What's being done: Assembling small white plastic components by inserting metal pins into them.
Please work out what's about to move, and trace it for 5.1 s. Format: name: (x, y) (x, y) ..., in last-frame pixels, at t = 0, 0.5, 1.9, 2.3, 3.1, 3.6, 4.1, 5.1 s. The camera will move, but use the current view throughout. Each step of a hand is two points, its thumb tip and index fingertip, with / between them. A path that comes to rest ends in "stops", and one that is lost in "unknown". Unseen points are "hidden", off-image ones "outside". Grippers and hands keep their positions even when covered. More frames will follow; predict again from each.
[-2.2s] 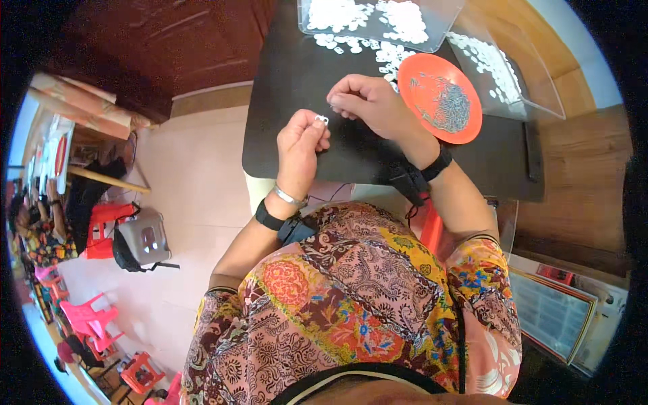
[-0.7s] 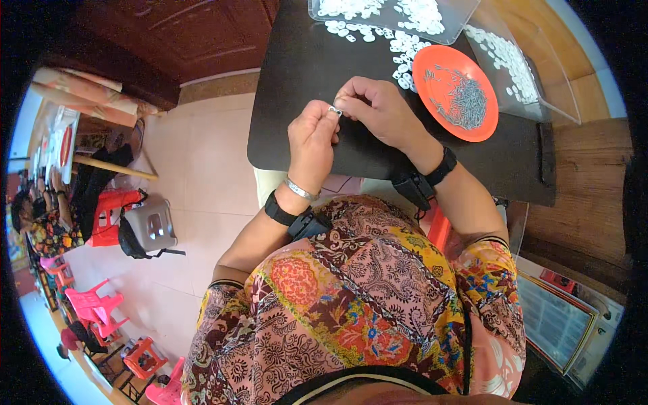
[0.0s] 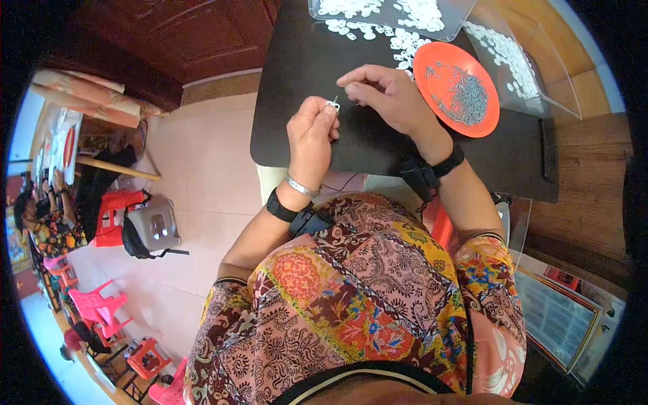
white oval two-hole plastic shell: hidden hidden hidden (391, 34) (342, 85) (335, 96) (335, 95) (331, 99)
right hand: (351, 89)/(343, 84) (337, 103)/(341, 104) (399, 44)/(402, 38) (395, 37)/(391, 34) (349, 82)/(338, 78) (342, 92)/(334, 88) (341, 91)/(334, 89) (337, 109)/(330, 98)

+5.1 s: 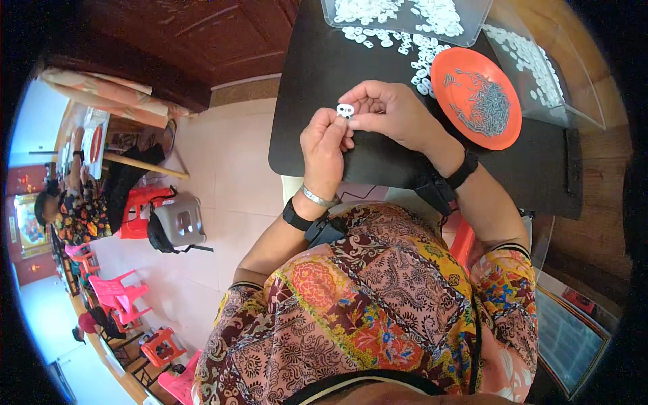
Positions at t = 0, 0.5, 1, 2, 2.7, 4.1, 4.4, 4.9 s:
small white plastic insert: (343, 118) (346, 120) (346, 123) (348, 130) (346, 127) (342, 122) (344, 124) (347, 127)
white oval two-hole plastic shell: (345, 109) (346, 112) (346, 115) (348, 127) (345, 119) (338, 115) (341, 117) (345, 120)
left hand: (341, 118)/(347, 126) (331, 115)/(348, 123) (334, 115)/(347, 121) (335, 124)/(348, 131) (332, 119)/(345, 129) (328, 120)/(342, 126) (334, 120)/(346, 129) (338, 121)/(349, 129)
right hand: (352, 119)/(345, 108) (352, 127)/(345, 108) (350, 130)/(344, 110) (348, 137)/(342, 123) (348, 135)/(343, 116) (346, 129)/(337, 110) (350, 126)/(342, 110) (348, 132)/(336, 116)

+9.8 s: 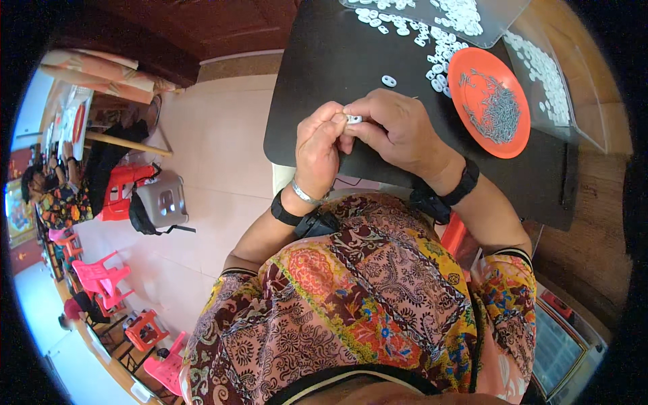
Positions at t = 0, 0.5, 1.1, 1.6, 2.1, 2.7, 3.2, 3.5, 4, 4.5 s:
clear plastic bin of white parts: (547, 76) (547, 76) (547, 76) (547, 76) (547, 76) (555, 77) (559, 72) (566, 71) (555, 74) (559, 83)
right hand: (351, 126)/(351, 112) (359, 121)/(355, 105) (453, 62)/(458, 41) (470, 34)/(467, 27) (428, 42)/(425, 33) (546, 112)/(554, 111) (544, 104)/(550, 111) (542, 106)/(548, 110) (547, 106)/(553, 112) unknown

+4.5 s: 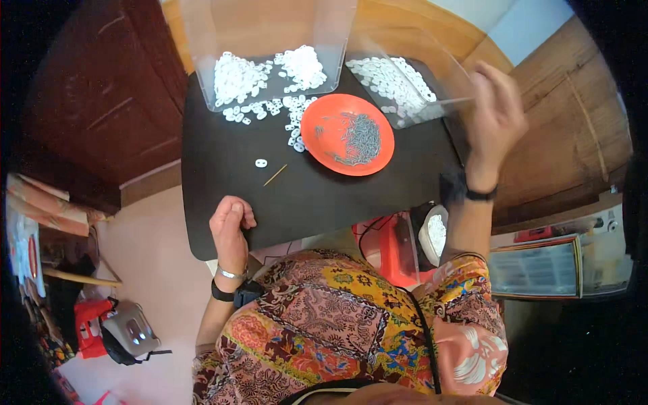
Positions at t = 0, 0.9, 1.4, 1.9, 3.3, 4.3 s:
left hand: (236, 201)/(246, 211) (254, 201)/(261, 212) (243, 203)/(251, 213) (236, 202)/(247, 209) (247, 202)/(255, 210) (248, 200)/(256, 208)
right hand: (477, 78)/(481, 65) (277, 155)/(272, 136) (303, 104)/(303, 100) (279, 114)/(281, 111) (257, 108)/(260, 107) (278, 120)/(276, 117)

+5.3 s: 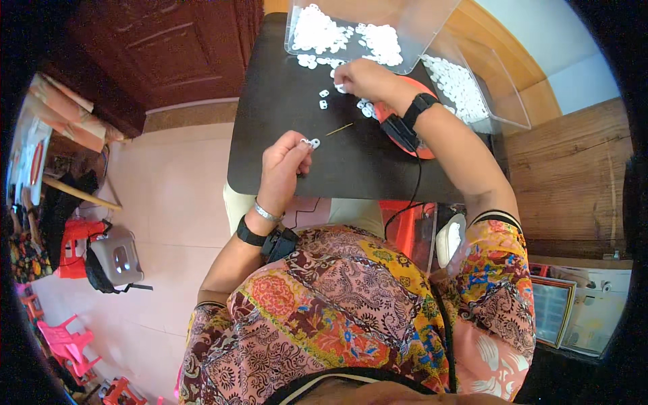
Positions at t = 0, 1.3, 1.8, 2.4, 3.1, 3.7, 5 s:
white oval two-hole plastic shell: (315, 143) (315, 143) (315, 143) (314, 143) (313, 142) (309, 130) (306, 132)
small white plastic insert: (306, 142) (304, 140) (308, 140) (312, 144) (294, 136) (301, 137) (304, 140)
small metal pin: hidden hidden hidden (315, 139) (295, 130) (303, 131) hidden
left hand: (305, 143)/(310, 153) (303, 141)/(308, 152) (307, 143)/(311, 152) (309, 147)/(309, 157) (291, 135)/(300, 145) (299, 138)/(304, 147) (302, 136)/(310, 145)
right hand: (346, 87)/(342, 82) (355, 73)/(356, 71) (319, 129)/(317, 133) (319, 141)/(320, 137) (320, 144)/(316, 136) (317, 125)/(312, 132) (311, 146)/(309, 130)

